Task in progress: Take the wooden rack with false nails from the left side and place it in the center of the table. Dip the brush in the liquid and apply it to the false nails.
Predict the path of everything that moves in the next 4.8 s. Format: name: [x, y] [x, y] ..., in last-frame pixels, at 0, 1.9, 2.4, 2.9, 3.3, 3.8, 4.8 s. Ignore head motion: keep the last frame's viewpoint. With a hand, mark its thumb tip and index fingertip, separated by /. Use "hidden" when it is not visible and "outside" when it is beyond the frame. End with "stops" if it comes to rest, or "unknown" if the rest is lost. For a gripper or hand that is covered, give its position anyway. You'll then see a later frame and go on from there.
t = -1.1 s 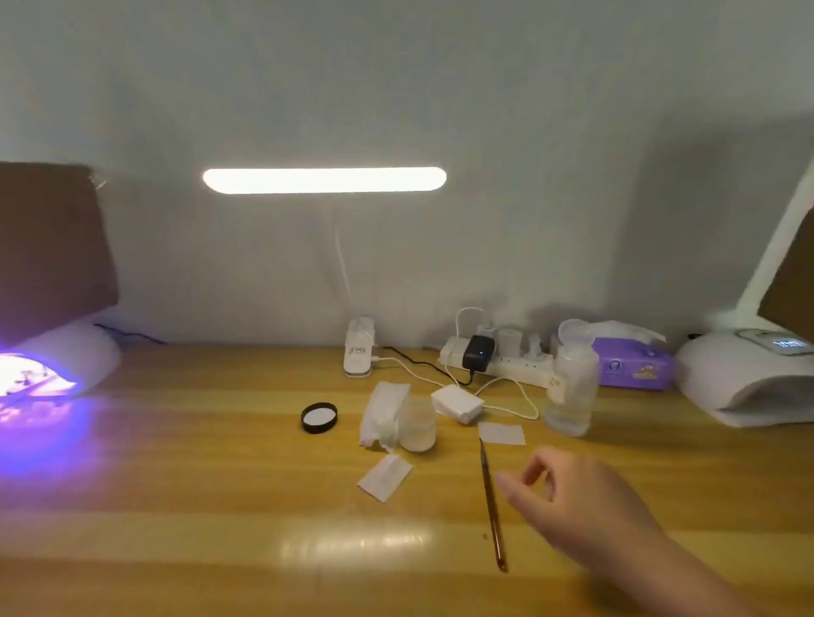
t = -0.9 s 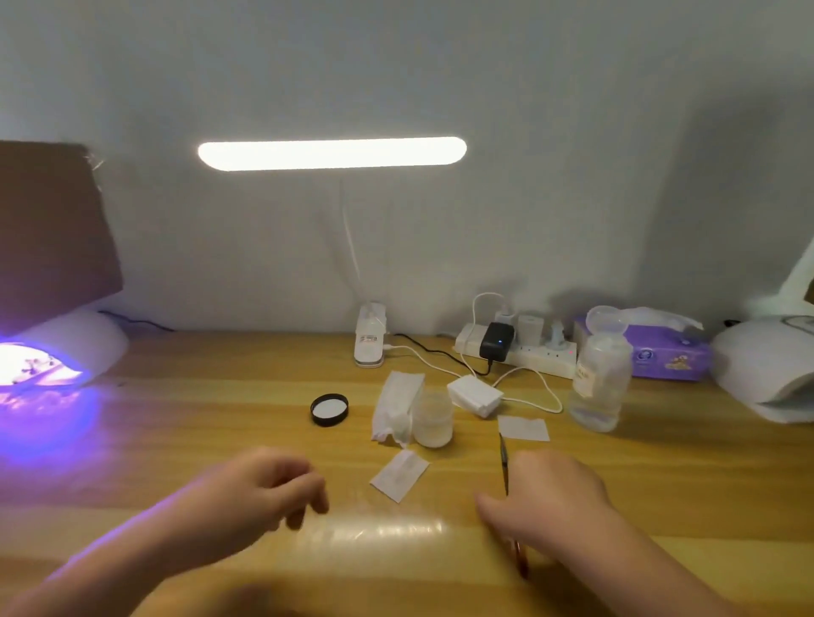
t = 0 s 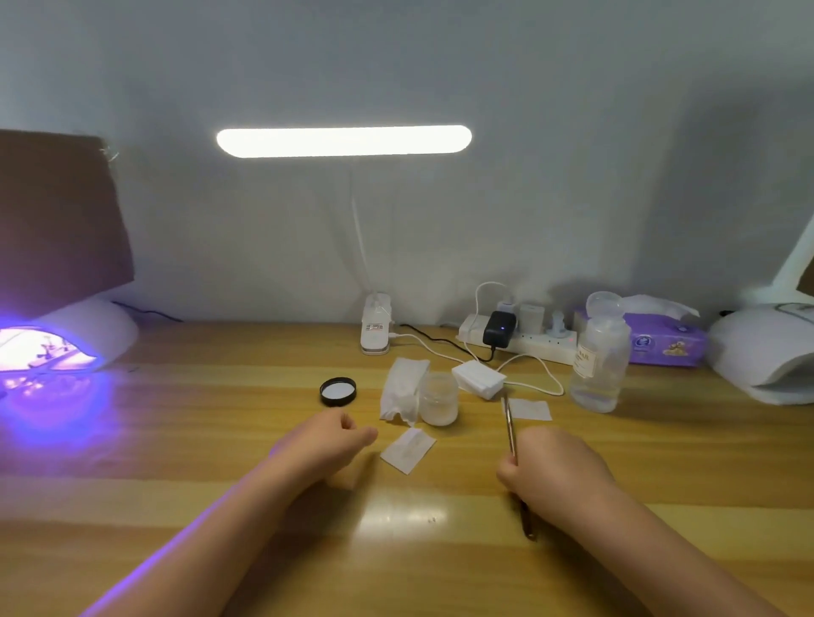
thin copper-handled nail brush: [516, 466] [283, 416] [336, 395] [543, 402] [537, 425] [521, 437] [512, 425]
wooden rack with false nails: hidden [69, 376] [98, 396] [469, 431] [452, 458] [451, 456] [458, 457]
pink false nail on metal stand: hidden hidden [136, 354] [510, 415] [492, 441] stops
left hand: [372, 427]/[356, 441] [48, 384]/[25, 401] [76, 428]/[51, 435] [429, 435]/[425, 437] [419, 452]/[413, 429] [418, 445]/[403, 434] [468, 463]/[462, 427]
right hand: [509, 451]/[523, 472] [270, 422]/[288, 441] [329, 395]/[339, 414] [539, 398]/[543, 430] [531, 425]/[530, 449] [511, 430]/[520, 454] [506, 415]/[498, 441]

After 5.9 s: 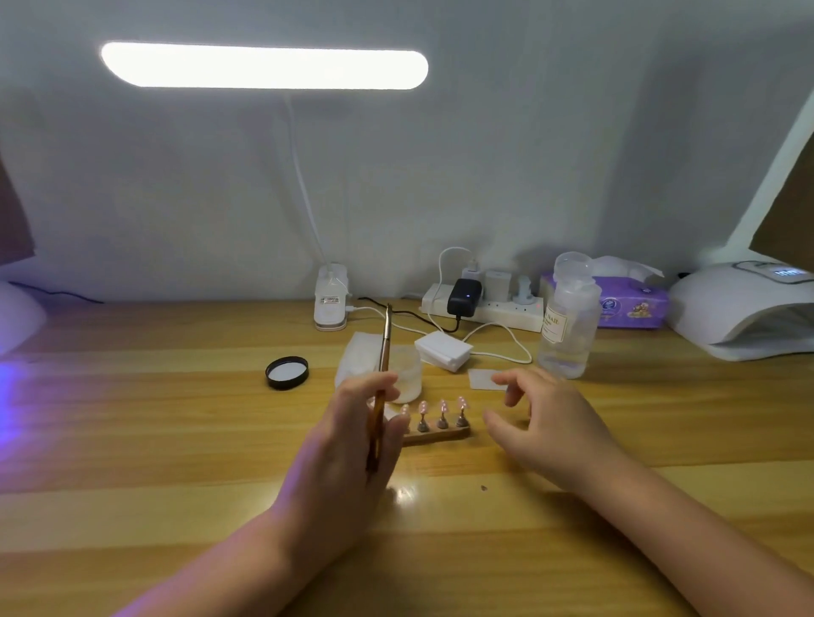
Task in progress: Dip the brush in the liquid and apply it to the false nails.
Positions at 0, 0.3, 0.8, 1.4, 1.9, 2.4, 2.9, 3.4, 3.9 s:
thin copper-handled nail brush: [380, 389] [341, 389] [332, 291] [374, 323] [385, 332] [368, 314] [362, 308] [366, 312] [335, 288]
wooden rack with false nails: [420, 435] [417, 435] [416, 434] [417, 435] [417, 435] [417, 435] [418, 435] [425, 435] [438, 400]
pink false nail on metal stand: [462, 412] [462, 412] [462, 412] [462, 412] [462, 412] [463, 413] [463, 411] [472, 412] [488, 381]
left hand: [408, 412]/[400, 376] [359, 377]/[359, 378] [343, 286]/[354, 292] [382, 315]/[387, 327] [393, 326]/[394, 344] [376, 304]/[381, 317] [372, 296]/[372, 309] [374, 300]/[377, 315] [346, 276]/[352, 288]
right hand: [479, 404]/[482, 370] [449, 423]/[456, 401] [450, 423]/[447, 402] [451, 424]/[450, 402] [451, 424]/[450, 402] [450, 424]/[450, 402] [451, 422]/[450, 400] [460, 427]/[459, 408] [476, 398]/[476, 387]

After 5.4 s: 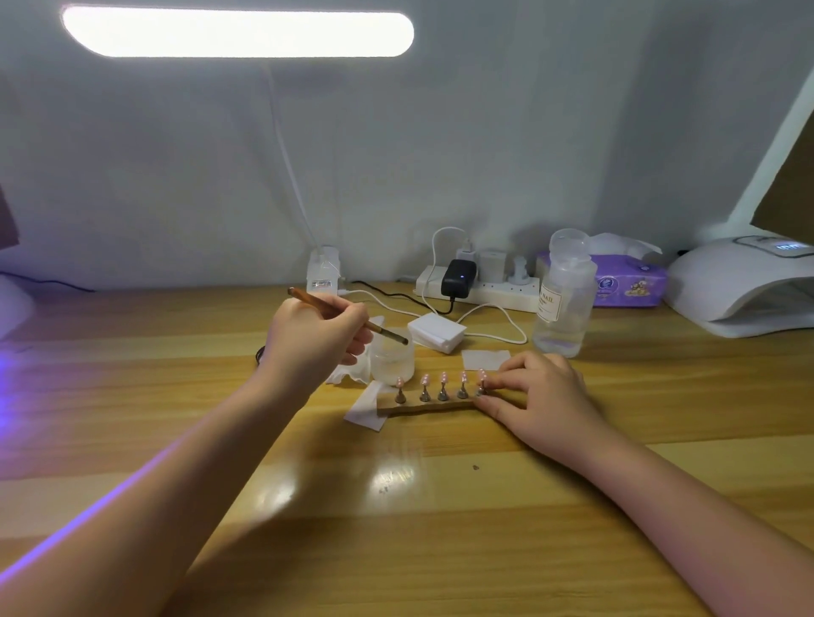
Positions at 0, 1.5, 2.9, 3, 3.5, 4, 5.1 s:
thin copper-handled nail brush: [348, 317] [437, 392] [429, 402] [430, 393] [422, 392] stops
wooden rack with false nails: [436, 403] [457, 403] stops
pink false nail on metal stand: [483, 383] [498, 346] [493, 352] stops
left hand: [359, 307]/[366, 319] [454, 377]/[466, 363] [442, 375]/[457, 382] [442, 370]/[457, 371] [428, 365]/[447, 370] [443, 367]/[457, 357] [431, 363]/[450, 367]
right hand: [470, 391]/[473, 373] [490, 351]/[490, 346] [487, 353]/[484, 348] [485, 353]/[483, 348] [485, 351]/[485, 349] [486, 358]/[485, 349] [486, 363]/[484, 356]

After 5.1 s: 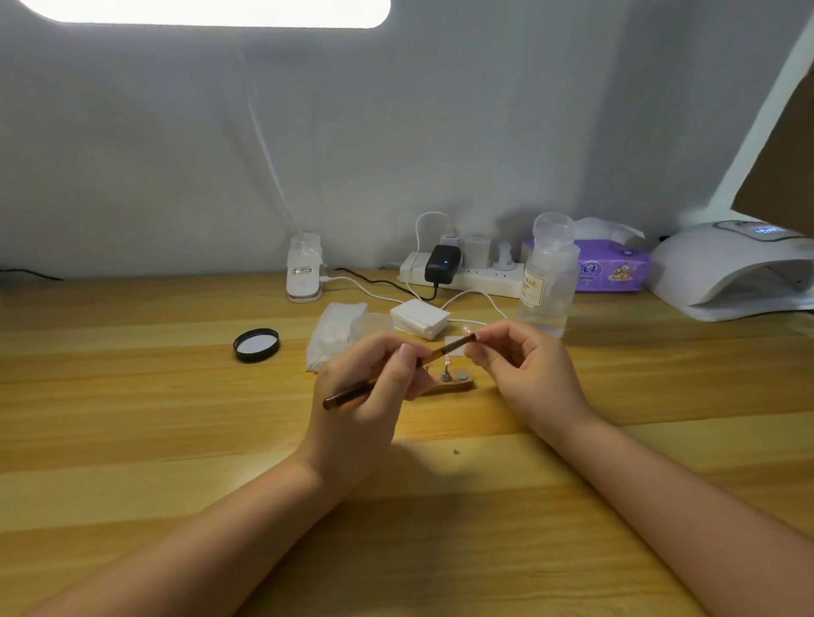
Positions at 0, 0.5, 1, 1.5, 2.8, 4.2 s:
thin copper-handled nail brush: [399, 370] [410, 374] [405, 373] [404, 381] [399, 367] [402, 387]
left hand: [409, 347]/[429, 351] [425, 355]/[438, 340] [419, 352]/[436, 345] [417, 358]/[435, 353] [411, 349]/[430, 342] [418, 363]/[439, 366]

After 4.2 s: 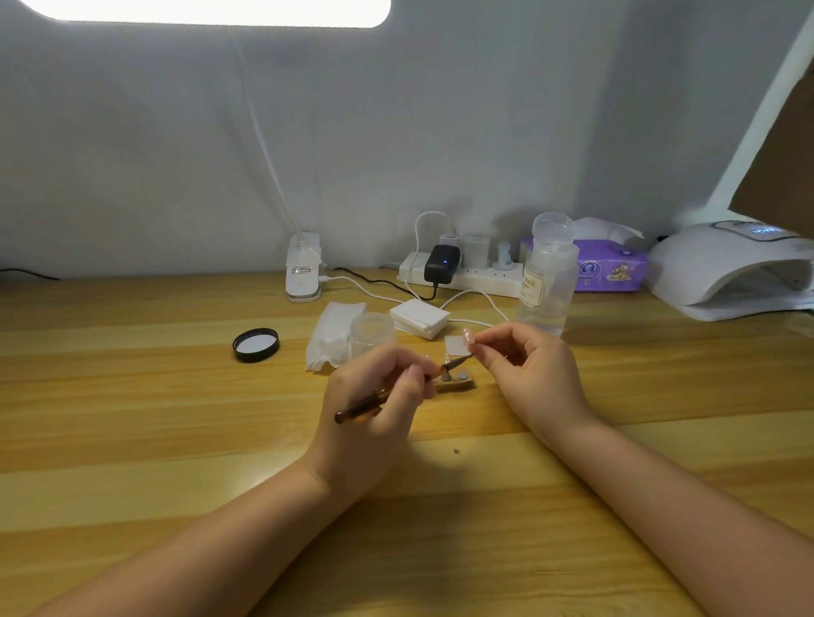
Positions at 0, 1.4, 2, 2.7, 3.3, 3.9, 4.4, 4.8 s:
thin copper-handled nail brush: [403, 387] [394, 378] [396, 374] [397, 373] [394, 365] [396, 370] [406, 381] [404, 370]
left hand: [419, 363]/[440, 366] [414, 357]/[431, 360] [417, 352]/[434, 350] [411, 355]/[432, 356] [408, 342]/[428, 346] [411, 346]/[428, 351] [423, 358]/[431, 372] [423, 351]/[436, 347]

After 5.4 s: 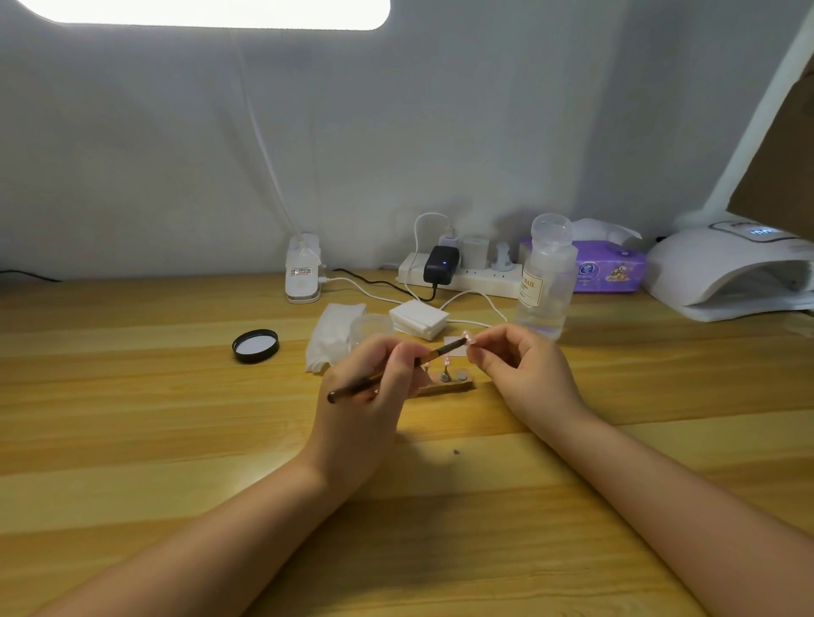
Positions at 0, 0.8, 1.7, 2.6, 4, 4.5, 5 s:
thin copper-handled nail brush: [398, 369] [403, 369] [400, 370] [413, 385] [368, 352] [380, 362] [381, 364]
pink false nail on metal stand: [469, 340] [468, 338] [468, 336] [470, 338] [459, 364] [468, 366] [469, 363]
left hand: [412, 345]/[431, 352] [429, 359]/[435, 341] [415, 359]/[429, 344] [434, 368]/[447, 352] [383, 334]/[394, 323] [400, 344]/[409, 335] [403, 340]/[409, 339]
right hand: [469, 349]/[466, 343] [465, 349]/[466, 342] [465, 346]/[464, 339] [471, 345]/[471, 340] [456, 367]/[466, 371] [456, 372]/[464, 369] [462, 365]/[463, 366]

